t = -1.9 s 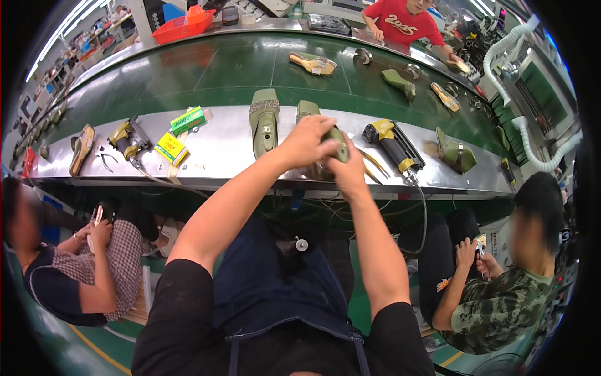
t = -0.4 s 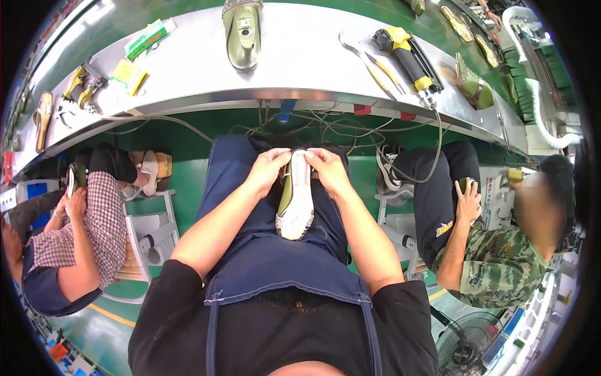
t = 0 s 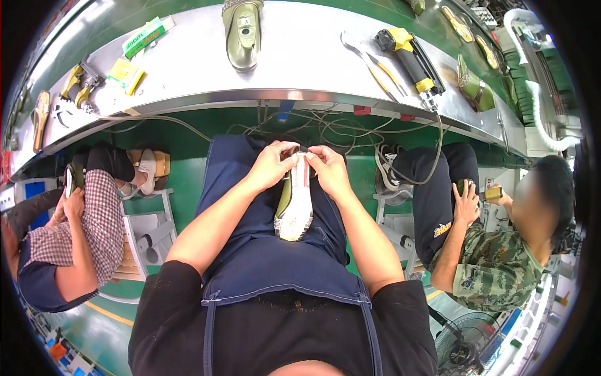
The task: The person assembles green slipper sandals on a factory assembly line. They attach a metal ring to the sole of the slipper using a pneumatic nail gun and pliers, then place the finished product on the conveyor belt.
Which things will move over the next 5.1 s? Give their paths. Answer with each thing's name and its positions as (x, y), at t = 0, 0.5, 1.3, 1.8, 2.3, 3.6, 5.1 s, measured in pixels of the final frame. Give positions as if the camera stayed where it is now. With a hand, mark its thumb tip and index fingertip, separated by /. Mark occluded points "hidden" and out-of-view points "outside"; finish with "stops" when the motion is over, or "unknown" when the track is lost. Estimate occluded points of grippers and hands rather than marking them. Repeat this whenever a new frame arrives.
yellow-handled pliers: (372, 64) (372, 64) (372, 64) (372, 64) (372, 64) (335, 186) (322, 200)
left hand: (296, 158)/(296, 146) (295, 158)/(297, 146) (300, 153)/(299, 145) (309, 199)/(302, 180) (308, 196)/(304, 185) (308, 199)/(299, 188) (302, 199)/(290, 189)
right hand: (308, 155)/(308, 152) (309, 158)/(308, 145) (306, 152)/(306, 149) (301, 176)/(298, 178) (293, 183)/(292, 189) (348, 202)/(347, 192) (329, 214)/(336, 211)

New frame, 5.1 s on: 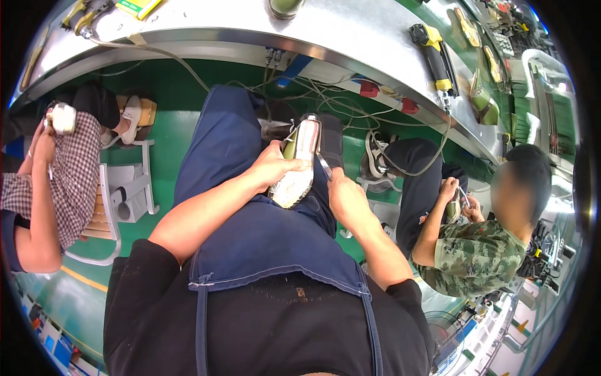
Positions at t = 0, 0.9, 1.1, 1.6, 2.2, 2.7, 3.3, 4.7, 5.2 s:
yellow-handled pliers: (325, 167) (321, 165) (328, 162) (326, 144) (435, 44) hidden hidden (315, 153) (316, 152)
yellow and black pneumatic nail gun: (435, 56) (435, 56) (435, 56) (435, 56) (431, 53) (400, 122) (355, 164) (400, 39) (400, 39)
left hand: (307, 163)/(292, 151) (316, 146)/(296, 154) (312, 150)/(297, 153) (319, 148)/(301, 152) (311, 148)/(298, 150) (313, 148)/(299, 150) (311, 148)/(302, 152) (308, 175)/(287, 139) (304, 159)/(295, 133)
right hand: (331, 183)/(337, 180) (330, 181)/(336, 172) (339, 182)/(339, 162) (332, 156)/(330, 121) (423, 55)/(438, 51) (397, 147)/(395, 134) (359, 186)/(354, 172) (340, 166)/(333, 156) (338, 164)/(335, 156)

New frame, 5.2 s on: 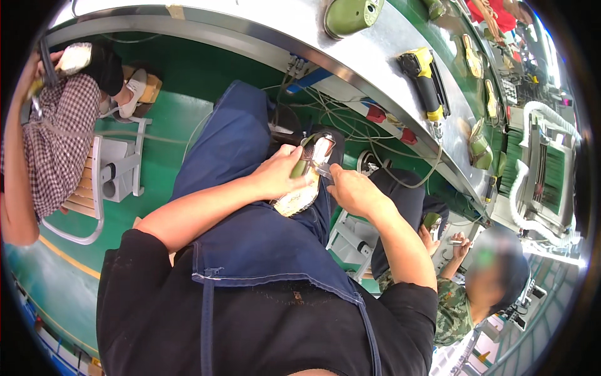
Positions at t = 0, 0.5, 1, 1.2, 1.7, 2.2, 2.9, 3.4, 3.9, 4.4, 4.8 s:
yellow-handled pliers: (321, 170) (325, 174) (323, 175) (323, 177) (320, 175) (334, 182) (433, 84) hidden hidden hidden hidden
yellow and black pneumatic nail gun: (425, 81) (425, 81) (425, 81) (425, 81) (425, 81) (425, 81) (423, 88) (346, 169) (349, 169) (427, 124) (436, 79)
left hand: (309, 175)/(302, 147) (327, 127)/(336, 138) (326, 128)/(335, 139) (325, 129)/(333, 138) (312, 155)/(307, 152) (310, 159)/(308, 168) (311, 161)/(297, 161) (312, 163)/(297, 159) (314, 175)/(299, 161) (316, 184)/(308, 165) (316, 173)/(314, 170)
right hand: (340, 186)/(338, 178) (342, 187)/(340, 181) (340, 187)/(338, 181) (342, 188)/(340, 182) (336, 186)/(338, 185) (357, 190)/(354, 185) (417, 99)/(433, 81) (346, 197)/(345, 184) (355, 196)/(352, 183) (419, 148)/(422, 127) (402, 67)/(415, 61)

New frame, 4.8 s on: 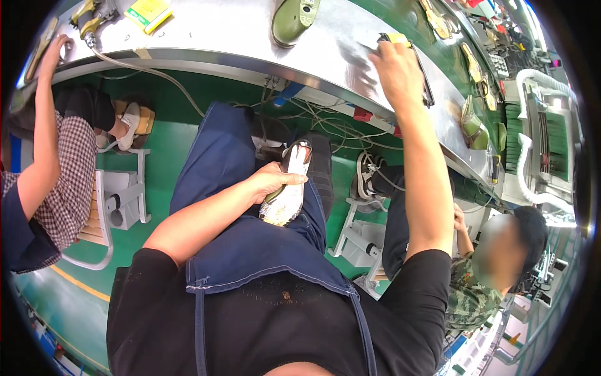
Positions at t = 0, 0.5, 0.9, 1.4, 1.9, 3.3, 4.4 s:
green sandal on a shoe last: (286, 184) (300, 164) (306, 190) (322, 214) (330, 188) (291, 192) (393, 22)
green sandal on a shoe last: (296, 19) (296, 19) (296, 19) (296, 19) (296, 19) (296, 19) outside
left hand: (304, 181)/(303, 178) (301, 190)/(295, 132) (299, 169)/(308, 101) (307, 187)/(328, 126) (310, 192)/(323, 117) (297, 157)/(303, 141) (318, 13)/outside
right hand: (370, 59)/(382, 51) (366, 103)/(377, 83) (302, 218)/(321, 213) (304, 231)/(322, 230) (322, 203)/(346, 148) (274, 205)/(299, 157) (396, 54)/(403, 42)

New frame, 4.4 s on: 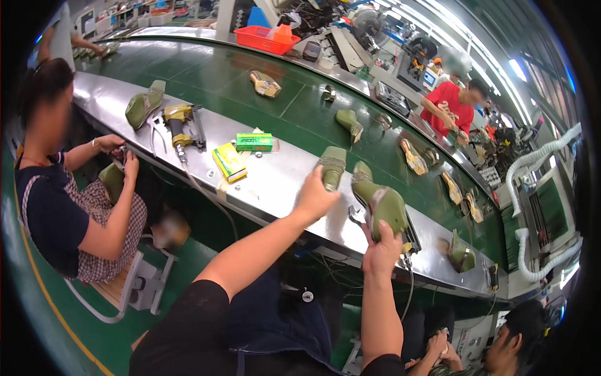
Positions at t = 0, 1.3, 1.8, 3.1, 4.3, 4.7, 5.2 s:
green sandal on a shoe last: (380, 204) (317, 120) (297, 115) stops
green sandal on a shoe last: (331, 169) (299, 116) (276, 109) stops
left hand: (338, 193)/(325, 168) (301, 137)/(297, 117) (304, 133)/(296, 112) (207, 272)/(212, 263) (134, 305)/(133, 300) (135, 320)/(134, 317) (140, 326)/(139, 324)
right hand: (383, 223)/(390, 211) (308, 140)/(316, 144) (298, 230)/(308, 218) outside outside outside (397, 366)/(383, 364)

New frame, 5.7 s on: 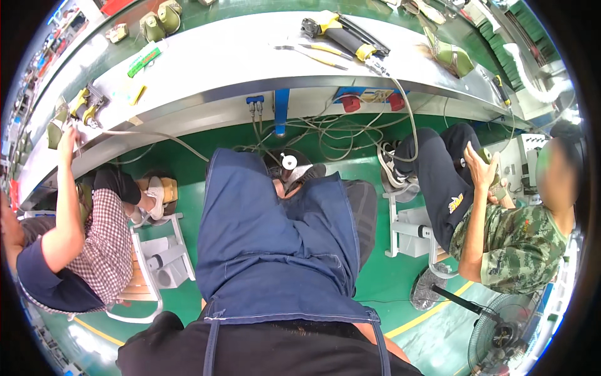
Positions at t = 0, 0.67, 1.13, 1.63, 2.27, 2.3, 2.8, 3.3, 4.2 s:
left hand: (185, 304)/(184, 304) (194, 281)/(194, 282) (219, 53)/(207, 40) (218, 47)/(200, 41) stops
right hand: (447, 197)/(431, 196) (354, 125)/(358, 103) (308, 58)/(316, 36) (345, 43)/(349, 33) unknown

